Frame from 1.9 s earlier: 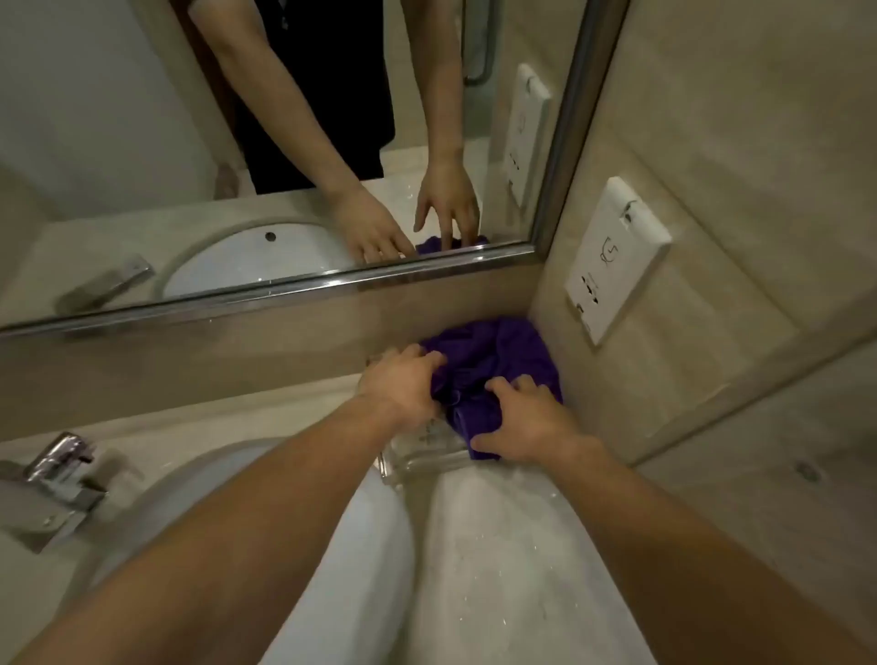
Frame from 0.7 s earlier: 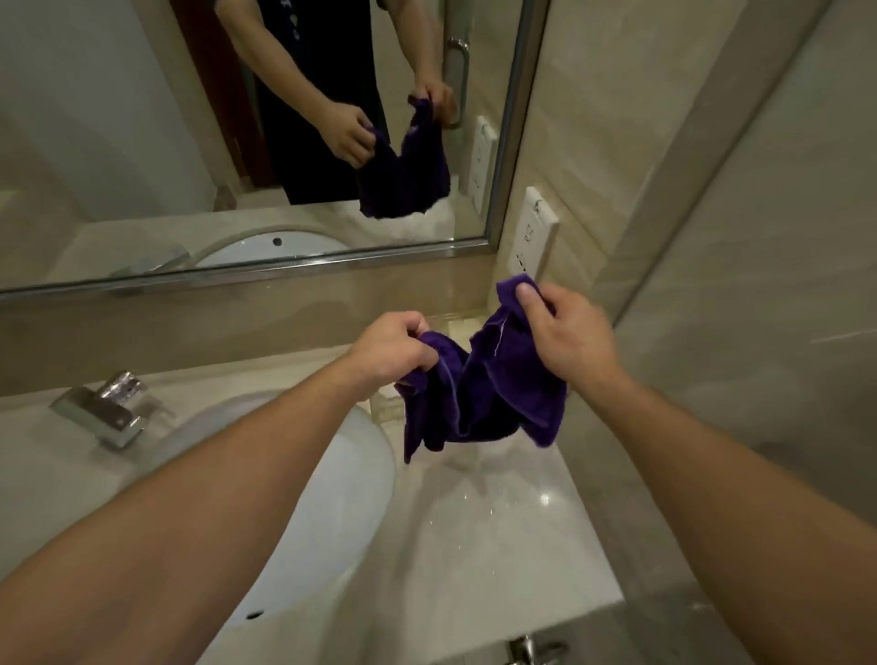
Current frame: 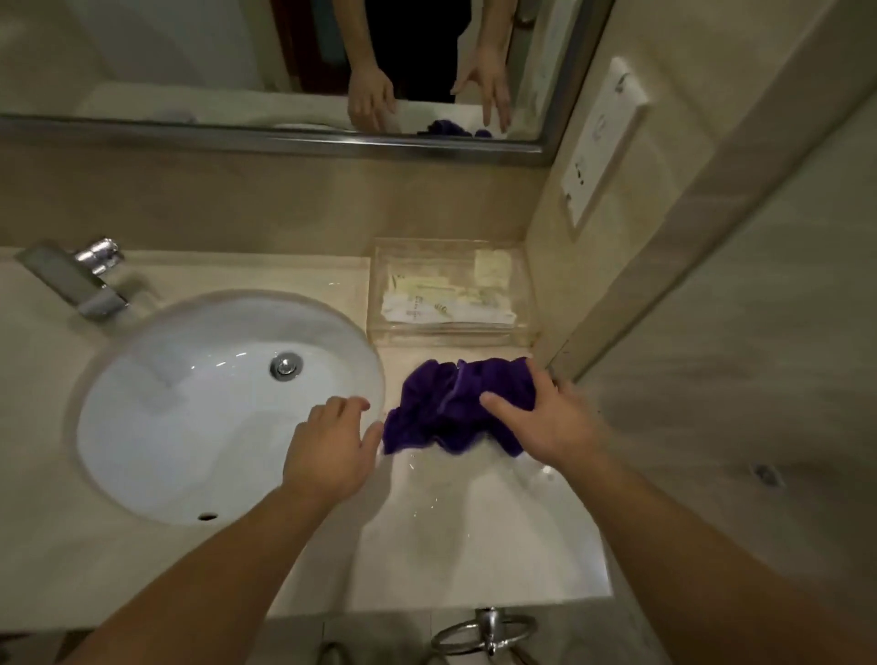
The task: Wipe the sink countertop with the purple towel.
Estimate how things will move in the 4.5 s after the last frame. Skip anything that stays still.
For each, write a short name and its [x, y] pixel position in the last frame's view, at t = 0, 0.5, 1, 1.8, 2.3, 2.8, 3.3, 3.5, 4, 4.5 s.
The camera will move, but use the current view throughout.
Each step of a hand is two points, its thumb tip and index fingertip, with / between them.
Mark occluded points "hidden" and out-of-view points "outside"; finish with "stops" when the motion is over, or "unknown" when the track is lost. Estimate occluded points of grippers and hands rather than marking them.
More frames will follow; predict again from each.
purple towel: [463, 403] [448, 381] [388, 379] [457, 375] [419, 382] [490, 408] [480, 412] [439, 424] [403, 447] [464, 447]
left hand: [375, 418]/[365, 403] [374, 421]/[362, 414] [370, 425]/[351, 409] [377, 427]/[355, 413] [376, 426]/[357, 414] [379, 431]/[360, 417] [340, 445]/[335, 437] [338, 445]/[333, 434] stops
right hand: [484, 392]/[528, 357] [419, 381]/[471, 342] [376, 388]/[391, 350] [442, 379]/[470, 333] [364, 413]/[390, 366] [481, 403]/[520, 376] [453, 414]/[491, 372] [411, 431]/[446, 385] [352, 468]/[383, 420] [444, 453]/[472, 410]

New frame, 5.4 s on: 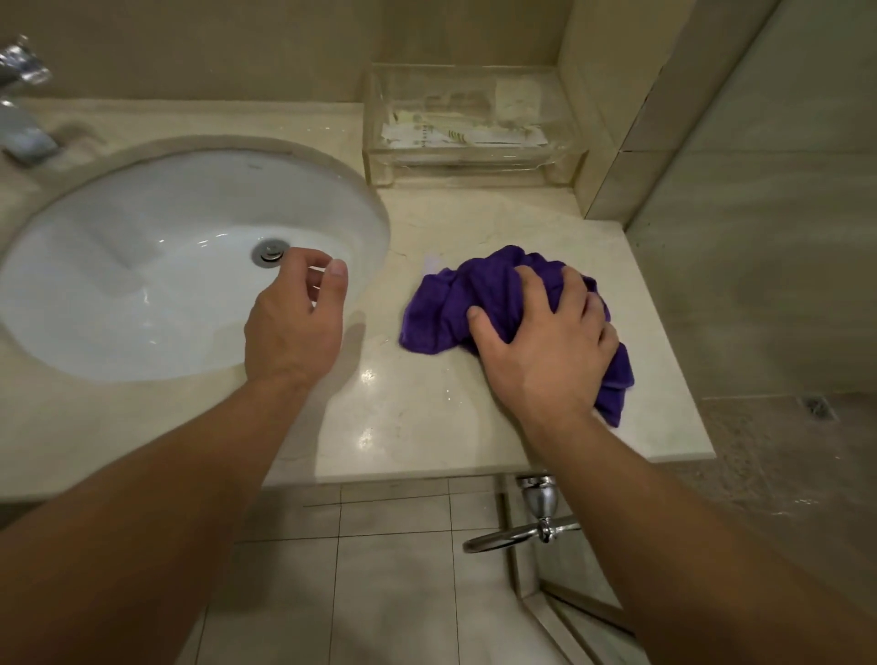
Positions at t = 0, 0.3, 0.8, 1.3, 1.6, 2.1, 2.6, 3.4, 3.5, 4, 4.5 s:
purple towel: [502, 310] [447, 336] [410, 390] [507, 414] [597, 336] [547, 341] [419, 403] [558, 421] [559, 415] [562, 314] [532, 313]
left hand: [331, 262]/[329, 268] [325, 261]/[328, 270] [324, 269]/[328, 281] [336, 274]/[336, 287] [339, 273]/[339, 281] [356, 280]/[346, 288] [349, 279]/[340, 285] [366, 299]/[353, 293] [364, 300]/[351, 295] [354, 287]/[347, 291] [354, 281]/[345, 284]
right hand: [477, 308]/[527, 267] [424, 340]/[470, 294] [382, 407]/[422, 346] [509, 383]/[520, 347] [633, 206]/[632, 272] [528, 309]/[548, 283] [375, 385]/[404, 341] [572, 414]/[588, 381] [584, 397]/[609, 388] [551, 241]/[567, 264] [478, 304]/[502, 247]

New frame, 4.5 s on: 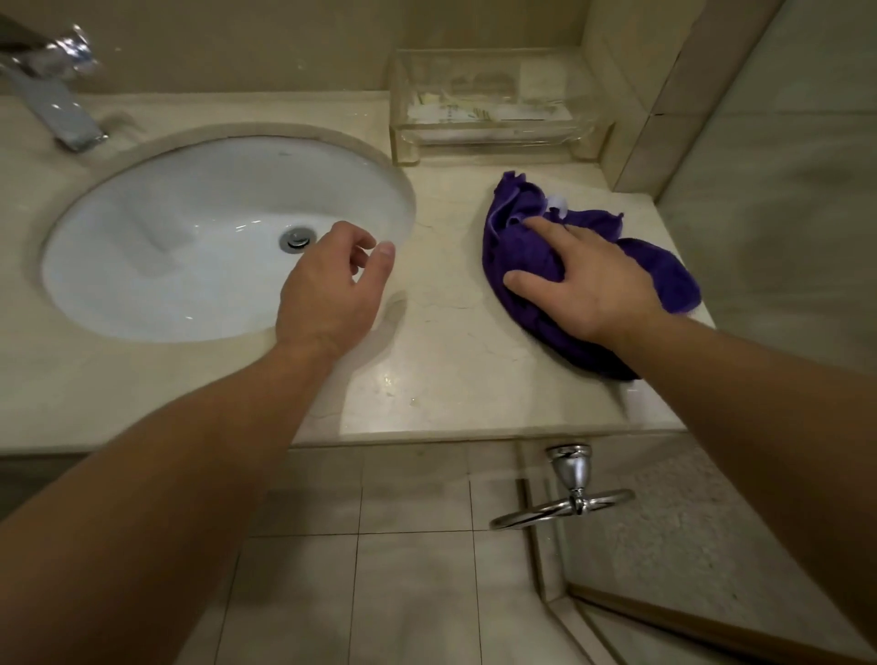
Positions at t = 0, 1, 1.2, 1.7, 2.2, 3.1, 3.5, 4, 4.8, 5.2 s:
purple towel: [562, 278] [417, 371] [457, 367] [647, 367] [581, 368] [210, 388] [54, 382] outside outside outside
left hand: [383, 242]/[373, 250] [340, 226]/[360, 248] [346, 228]/[363, 249] [355, 234]/[371, 257] [366, 238]/[373, 259] outside outside outside outside outside
right hand: [507, 268]/[530, 215] [343, 396]/[353, 324] [418, 400]/[424, 335] [636, 383]/[639, 318] [509, 356]/[548, 296] [107, 406]/[166, 321] outside/[51, 323] outside outside outside

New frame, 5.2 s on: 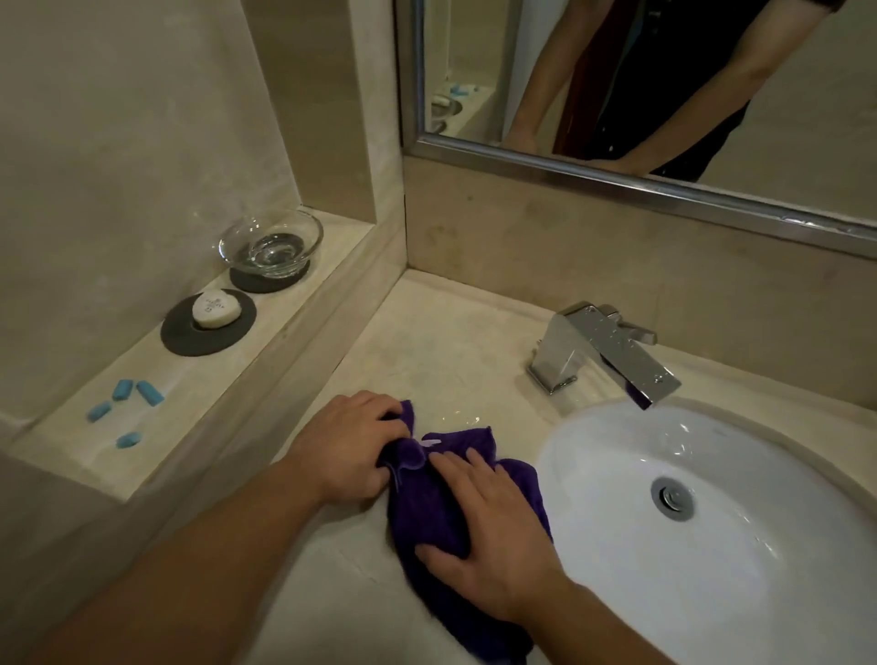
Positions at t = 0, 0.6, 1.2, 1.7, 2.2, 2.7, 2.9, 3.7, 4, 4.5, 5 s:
purple towel: [459, 514] [452, 447] [457, 443] [470, 242] [452, 324] [470, 315] [475, 318] [470, 310] [470, 313] [456, 325] [447, 360]
left hand: [396, 466]/[413, 436] [386, 429]/[392, 398] [401, 409]/[406, 400] [408, 250]/[419, 233] [460, 302]/[466, 275] [442, 284]/[463, 261] [448, 317]/[457, 273] [429, 298]/[458, 271] [435, 309]/[458, 279] [421, 320]/[452, 292] [408, 357]/[440, 334]
right hand: [415, 545]/[427, 449] [424, 461]/[413, 394] [488, 402]/[483, 405] [517, 234]/[512, 228] [454, 309]/[476, 282] [506, 298]/[516, 282] [440, 335]/[479, 276] [466, 300]/[485, 279] [467, 309]/[487, 288] [459, 335]/[480, 301] [458, 380]/[471, 337]

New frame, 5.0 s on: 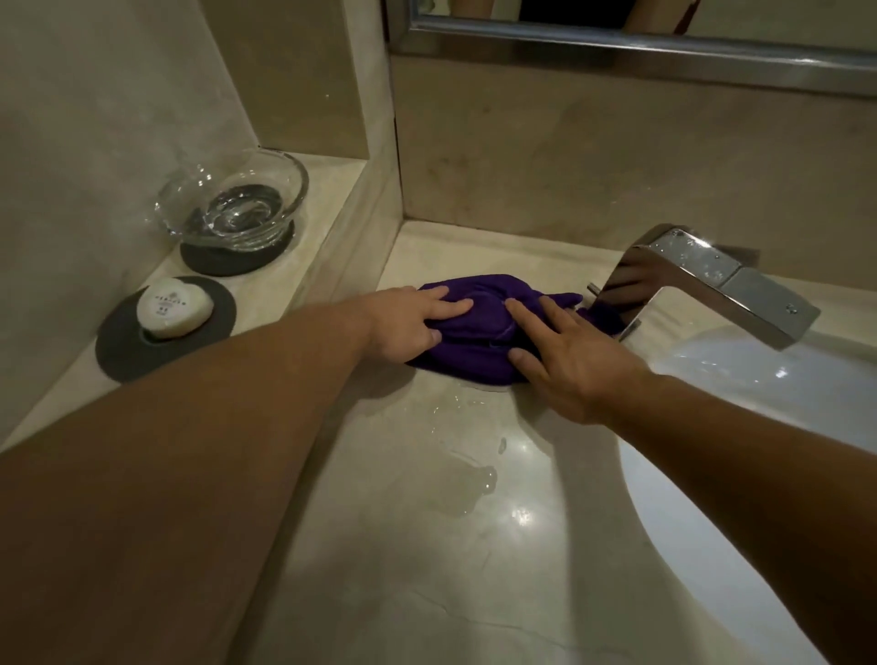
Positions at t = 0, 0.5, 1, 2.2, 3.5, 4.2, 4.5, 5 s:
purple towel: [486, 326] [488, 375] [486, 413] [472, 528] outside outside outside outside
left hand: [437, 330]/[469, 295] [429, 376]/[464, 336] [417, 418]/[454, 374] [385, 523]/[439, 472] outside/[405, 657] outside outside outside
right hand: [508, 349]/[511, 294] [507, 398]/[512, 337] [503, 433]/[506, 372] [486, 556]/[494, 476] outside/[476, 664] outside outside outside

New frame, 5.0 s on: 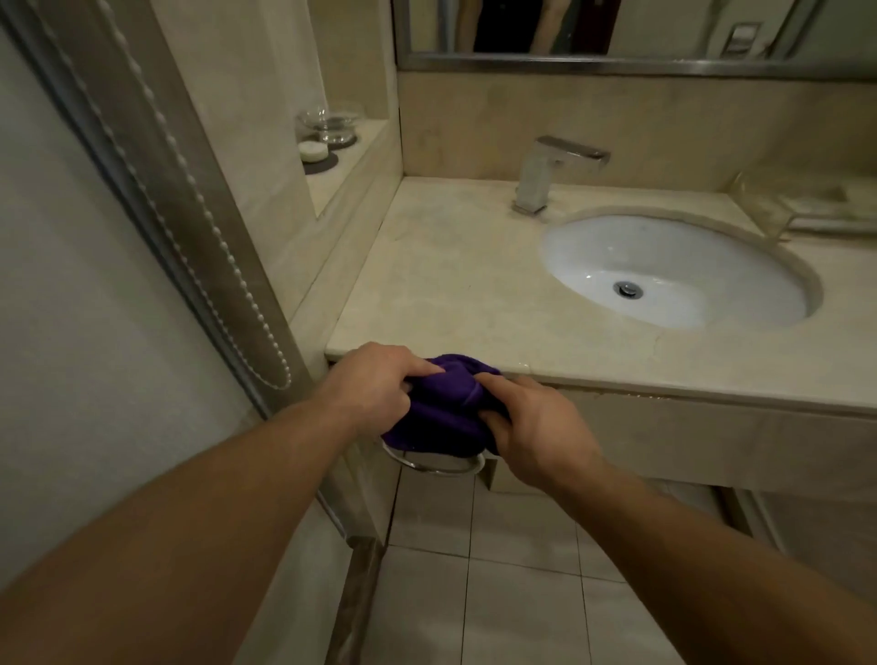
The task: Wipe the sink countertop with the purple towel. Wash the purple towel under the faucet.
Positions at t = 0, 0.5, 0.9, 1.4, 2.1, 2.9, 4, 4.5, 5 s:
purple towel: [447, 406] [487, 337] [514, 270] [507, 246] [510, 276] [523, 350] [790, 48] [747, 101] [736, 135]
left hand: [403, 380]/[450, 366] [445, 300]/[484, 287] [490, 223]/[474, 242] [483, 204]/[471, 213] [507, 262]/[509, 251] [516, 330]/[523, 326] outside/[821, 28] [731, 97]/[751, 90] [708, 99]/[723, 137]
right hand: [480, 402]/[469, 376] [513, 310]/[541, 330] [554, 219]/[563, 271] [538, 196]/[550, 210] [516, 267]/[521, 259] [521, 339]/[540, 341] outside/[753, 30] [759, 90]/[752, 93] [754, 100]/[727, 123]

